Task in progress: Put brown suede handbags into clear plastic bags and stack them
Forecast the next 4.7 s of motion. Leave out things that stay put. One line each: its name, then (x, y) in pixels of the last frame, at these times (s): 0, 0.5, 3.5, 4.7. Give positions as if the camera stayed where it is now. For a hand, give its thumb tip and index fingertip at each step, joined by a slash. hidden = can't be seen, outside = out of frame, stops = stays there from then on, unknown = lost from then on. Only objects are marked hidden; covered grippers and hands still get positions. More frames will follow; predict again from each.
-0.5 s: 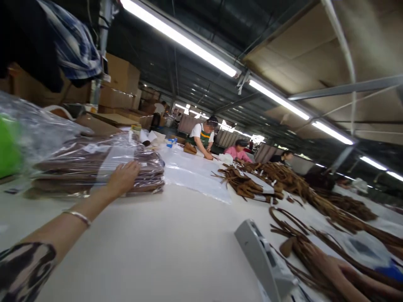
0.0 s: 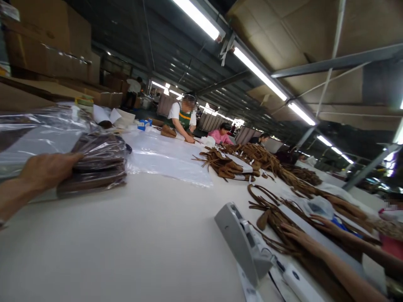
brown handbag in clear plastic bag: (60, 151) outside stops
brown suede handbag with white band: (234, 165) (234, 165) (316, 132) hidden
left hand: (75, 158)/(80, 161) (114, 250)/(134, 221) (187, 270)/(186, 254) unknown

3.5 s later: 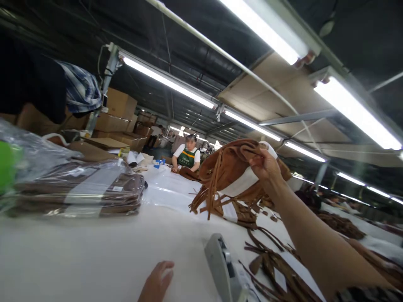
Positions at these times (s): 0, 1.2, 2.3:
brown suede handbag with white band: (239, 176) hidden outside
left hand: (171, 271)/(174, 268) outside outside

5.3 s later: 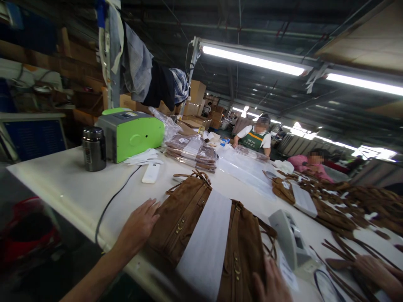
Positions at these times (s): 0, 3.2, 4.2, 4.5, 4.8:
brown suede handbag with white band: (207, 242) (224, 223) (218, 219) (221, 218) (216, 217)
left hand: (155, 217)/(158, 209) (180, 211)/(181, 195) (196, 184)/(194, 188) (199, 185)/(200, 184) (192, 179)/(194, 177)
right hand: (259, 272)/(264, 259) (255, 191)/(253, 187) (209, 173)/(210, 172) (212, 172)/(214, 170) (198, 171)/(199, 172)

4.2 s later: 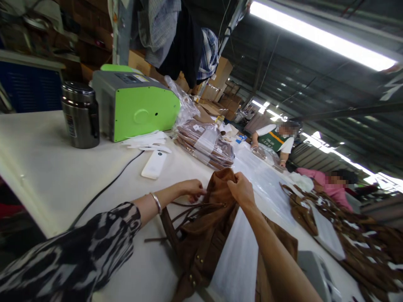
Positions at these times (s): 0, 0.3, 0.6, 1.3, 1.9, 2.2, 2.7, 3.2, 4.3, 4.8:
brown suede handbag with white band: (236, 256) (239, 251) (234, 249) (235, 231) (234, 237) (236, 236) (228, 225) (228, 222) (220, 223) (216, 225)
left hand: (211, 193)/(206, 197) (213, 192)/(213, 190) (205, 183)/(208, 180) (213, 200)/(209, 195) (195, 202)/(192, 203) (202, 205)/(198, 206) (185, 200)/(180, 199) (187, 205)/(189, 199) (183, 189)/(190, 178) (195, 190)/(192, 176)
right hand: (231, 182)/(231, 180) (236, 182)/(237, 179) (216, 176)/(217, 177) (207, 177)/(210, 170) (206, 174)/(209, 170) (212, 168)/(210, 170) (201, 171)/(202, 172) (202, 171)/(200, 172) (202, 168)/(203, 168) (203, 165)/(209, 162)

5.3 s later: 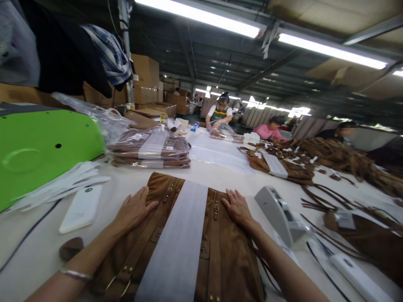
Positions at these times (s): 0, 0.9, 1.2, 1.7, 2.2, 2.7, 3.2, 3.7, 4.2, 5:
brown suede handbag with white band: (179, 239) (191, 229) (192, 227) (187, 239) (186, 241) (180, 237) (177, 232) (177, 233) (179, 235) (179, 241)
left hand: (155, 202)/(148, 189) (241, 236)/(234, 237) (238, 231)/(236, 232) (250, 271)/(236, 240) (242, 268)/(241, 237) (249, 280)/(247, 260) (260, 273)/(243, 267) (257, 263)/(245, 271) (176, 198)/(175, 184) (162, 189)/(159, 177)
right hand: (222, 195)/(224, 186) (251, 227)/(250, 224) (231, 214)/(228, 207) (258, 259)/(250, 232) (246, 242)/(246, 237) (234, 222)/(232, 225) (229, 208)/(228, 208) (233, 193)/(232, 195) (230, 189)/(234, 179) (222, 188)/(224, 194)

